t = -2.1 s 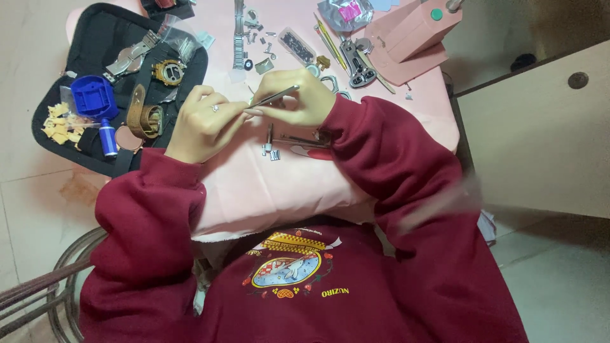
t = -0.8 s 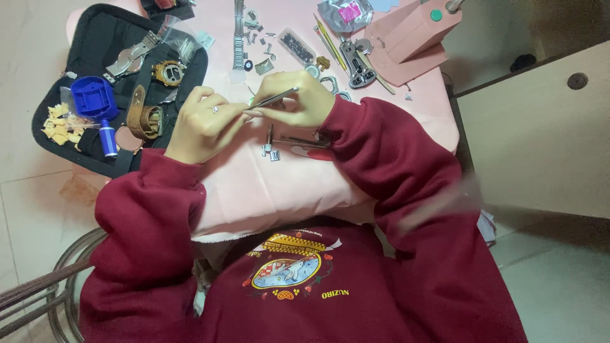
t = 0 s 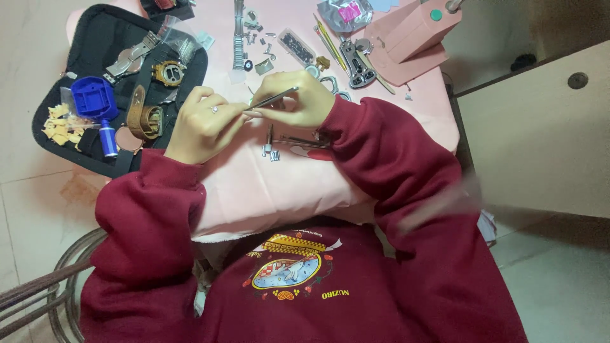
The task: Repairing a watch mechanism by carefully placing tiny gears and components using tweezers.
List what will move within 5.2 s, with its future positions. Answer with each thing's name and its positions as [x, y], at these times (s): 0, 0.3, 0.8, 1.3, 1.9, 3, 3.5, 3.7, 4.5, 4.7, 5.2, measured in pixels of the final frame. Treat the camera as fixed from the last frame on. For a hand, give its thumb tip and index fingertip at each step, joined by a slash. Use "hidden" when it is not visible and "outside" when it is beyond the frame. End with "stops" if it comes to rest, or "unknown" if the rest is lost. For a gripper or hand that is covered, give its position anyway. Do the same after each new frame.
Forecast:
metal tweezers: [273, 97] [273, 98] [270, 89] [256, 102] [285, 91] [284, 91] [284, 92] [284, 92] [283, 92] [282, 92] [278, 88]
left hand: [244, 111]/[245, 107] [243, 110]/[245, 108] [243, 105]/[241, 105] [246, 109]/[243, 106] [252, 114]/[254, 96] [251, 113]/[254, 97] [251, 114]/[256, 98] [252, 115]/[256, 97] [253, 116]/[257, 97] [253, 116]/[257, 97] [258, 119]/[261, 97]
right hand: [249, 113]/[250, 110] [249, 112]/[249, 108] [254, 87]/[259, 55] [249, 92]/[258, 93] [277, 86]/[302, 76] [275, 93]/[288, 82] [275, 88]/[291, 84] [275, 89]/[291, 85] [275, 85]/[289, 85] [273, 87]/[290, 85] [273, 82]/[285, 80]

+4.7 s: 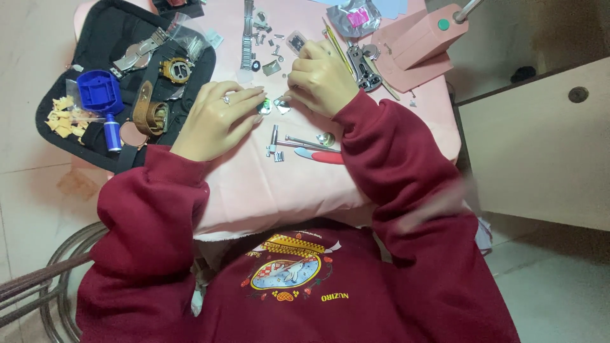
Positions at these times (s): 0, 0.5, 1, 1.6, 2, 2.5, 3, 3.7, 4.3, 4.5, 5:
metal tweezers: [289, 93] [285, 89] [286, 87] [285, 86] [285, 86] [285, 84] [286, 90] [278, 103] stops
left hand: [259, 117]/[264, 97] [264, 119]/[268, 98] [265, 119]/[270, 93] [264, 119]/[269, 93] [264, 118]/[268, 93] [252, 103]/[252, 85] [258, 111]/[259, 97] stops
right hand: [280, 88]/[297, 87] [280, 83]/[292, 81] [279, 83]/[293, 79] [277, 82]/[293, 79] [278, 82]/[293, 77] [279, 82]/[294, 76] [275, 88]/[291, 83] [274, 98]/[284, 92] stops

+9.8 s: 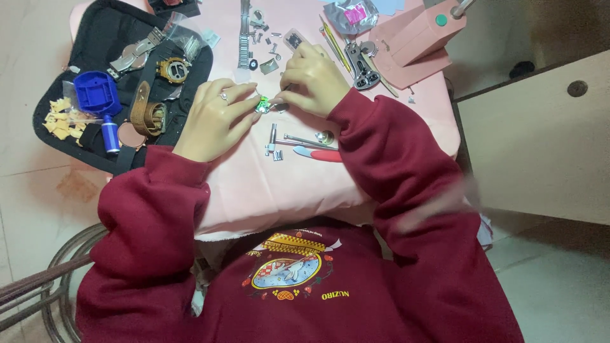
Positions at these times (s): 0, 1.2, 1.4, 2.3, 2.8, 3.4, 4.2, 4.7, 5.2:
metal tweezers: [276, 101] [276, 100] [276, 99] [272, 137] [279, 137] stops
small silver precision screwdriver: hidden hidden hidden [291, 80] [293, 82] [298, 83] [288, 51] [271, 89] [268, 92]
right hand: [273, 96]/[285, 90] [275, 94]/[285, 90] [271, 95]/[283, 89] [267, 141]/[274, 131] [291, 86]/[299, 82] [305, 91]/[294, 80] [298, 59]/[288, 36] [263, 89]/[264, 85] [261, 98]/[261, 94]

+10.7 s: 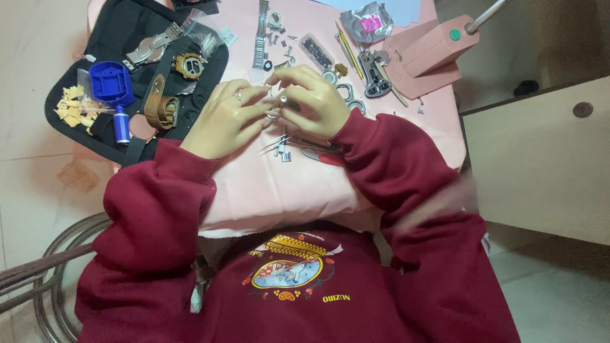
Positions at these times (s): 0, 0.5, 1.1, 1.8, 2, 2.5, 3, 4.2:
small silver precision screwdriver: [282, 100] [281, 101] [282, 99] [280, 100] [281, 101] [280, 103] [282, 104] [294, 87]
right hand: [275, 104]/[274, 105] [273, 105]/[273, 104] [274, 104]/[275, 104] [275, 105]/[281, 102] [275, 104]/[279, 104] [270, 106]/[276, 107] [270, 108]/[280, 107] [290, 90]/[302, 89]

